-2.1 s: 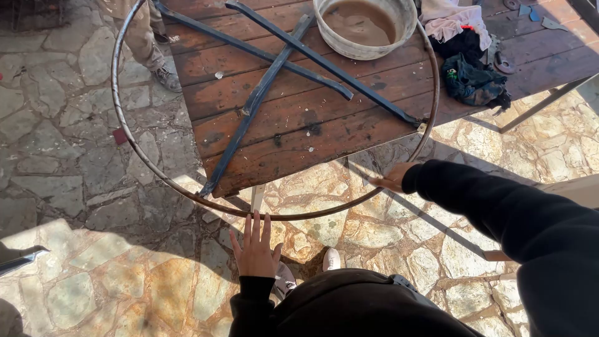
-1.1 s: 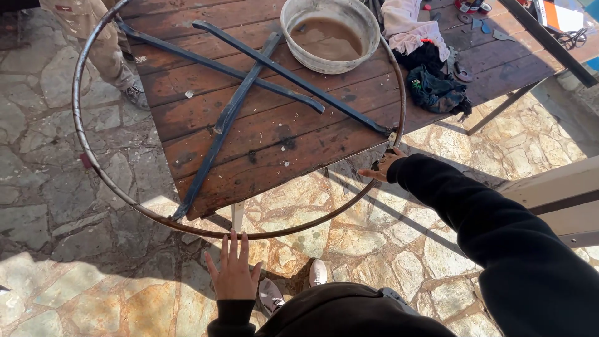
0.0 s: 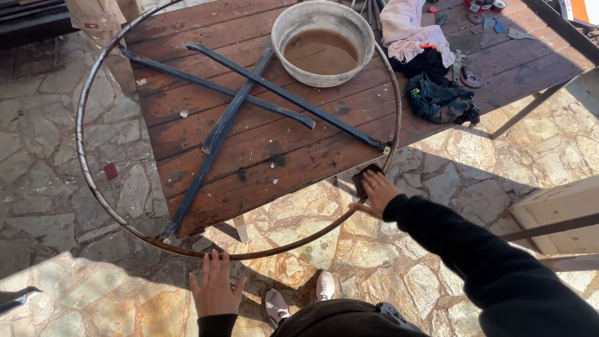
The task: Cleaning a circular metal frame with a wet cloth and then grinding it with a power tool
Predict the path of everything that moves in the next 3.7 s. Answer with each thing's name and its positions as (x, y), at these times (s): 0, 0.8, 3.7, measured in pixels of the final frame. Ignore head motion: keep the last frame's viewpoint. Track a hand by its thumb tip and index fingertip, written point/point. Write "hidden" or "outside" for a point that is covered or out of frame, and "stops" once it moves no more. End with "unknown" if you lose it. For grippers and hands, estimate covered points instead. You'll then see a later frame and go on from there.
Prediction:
black sanding cloth: (367, 179) (337, 212) hidden
left hand: (245, 276)/(225, 253) (234, 281)/(212, 260) (278, 228)/(259, 220)
right hand: (349, 208)/(362, 179) (309, 255)/(334, 211) unknown

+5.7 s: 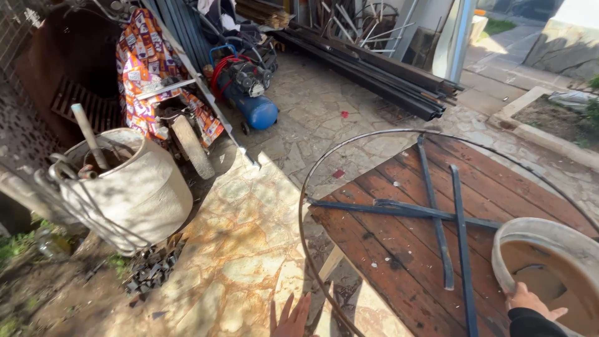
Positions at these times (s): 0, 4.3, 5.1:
black sanding cloth: (537, 282) (533, 313) (566, 280)
left hand: (325, 332)/(310, 294) outside/(327, 332) outside
right hand: (510, 289)/(514, 294) (489, 324)/(516, 308) (590, 284)/(596, 284)

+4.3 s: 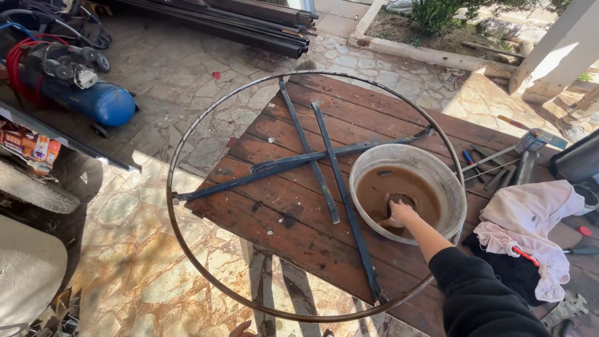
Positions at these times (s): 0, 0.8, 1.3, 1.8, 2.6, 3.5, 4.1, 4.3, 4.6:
black sanding cloth: (401, 202) (407, 171) (385, 213) (408, 176) (390, 200) (192, 254) (183, 227) (207, 275) (193, 242)
left hand: (267, 328)/(249, 310) (267, 332)/(264, 315) outside/(264, 330) outside/(265, 333) outside/(242, 331) outside outside outside outside
right hand: (375, 227)/(390, 203) (421, 167)/(425, 166) (391, 223)/(390, 219) (422, 167)/(423, 168) (399, 191)/(401, 190) (183, 271)/(197, 268) (188, 217)/(197, 205) (209, 269)/(207, 248) (199, 234)/(200, 229)

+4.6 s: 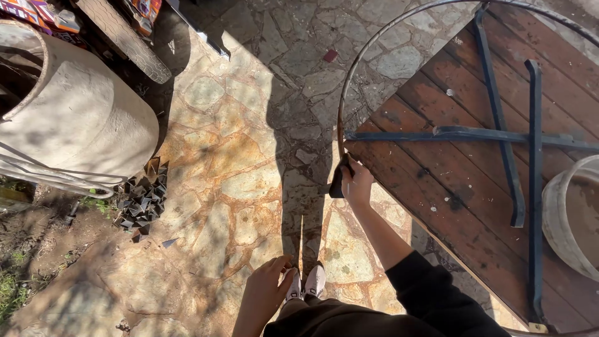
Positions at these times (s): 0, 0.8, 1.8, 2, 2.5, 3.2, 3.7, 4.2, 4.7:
black sanding cloth: (339, 180) (338, 163) (340, 152) (337, 146) (336, 122) hidden hidden hidden hidden
left hand: (294, 273)/(292, 264) (280, 303)/(280, 291) (198, 247)/(200, 236) (193, 237)/(196, 225) (202, 227)/(206, 215) (220, 223)/(218, 212) (232, 220)/(226, 207) (232, 218)/(220, 199) (230, 225)/(226, 211)
right hand: (349, 174)/(347, 168) (344, 151)/(349, 138) (319, 169)/(343, 135) (319, 150)/(342, 122) (336, 117)/(355, 98) (340, 119)/(360, 101) (348, 124)/(362, 91) (343, 122)/(359, 99) (344, 117)/(359, 93)

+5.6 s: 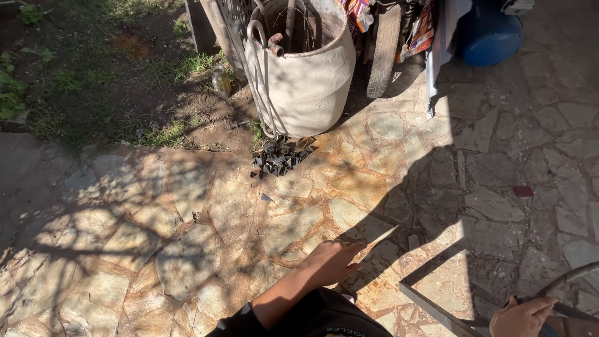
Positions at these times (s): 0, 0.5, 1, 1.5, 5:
black sanding cloth: hidden hidden hidden (487, 317) outside
left hand: (360, 262)/(348, 261) (351, 254)/(358, 240) (350, 252)/(355, 235) (353, 258)/(361, 238) unknown

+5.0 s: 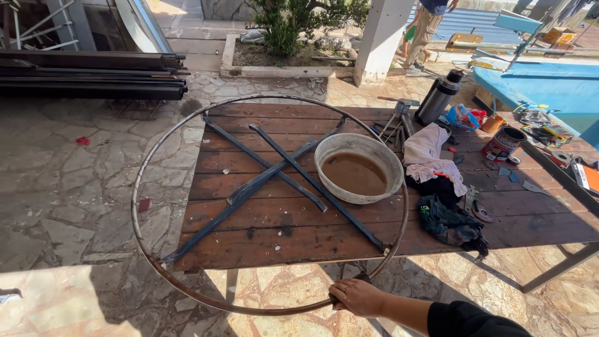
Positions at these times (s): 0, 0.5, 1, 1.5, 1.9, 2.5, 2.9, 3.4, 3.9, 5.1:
black sanding cloth: (348, 288) (293, 284) (236, 280) (179, 276) (182, 277) (178, 271) (317, 309) (223, 307) (312, 307) (356, 269)
right hand: (330, 307)/(326, 288) (223, 308)/(235, 295) (197, 295)/(211, 297) (178, 280)/(191, 283) (179, 276)/(191, 280) (175, 273)/(189, 275) (309, 311)/(315, 301) (218, 310)/(237, 305) (286, 310)/(293, 287) (341, 259)/(368, 249)

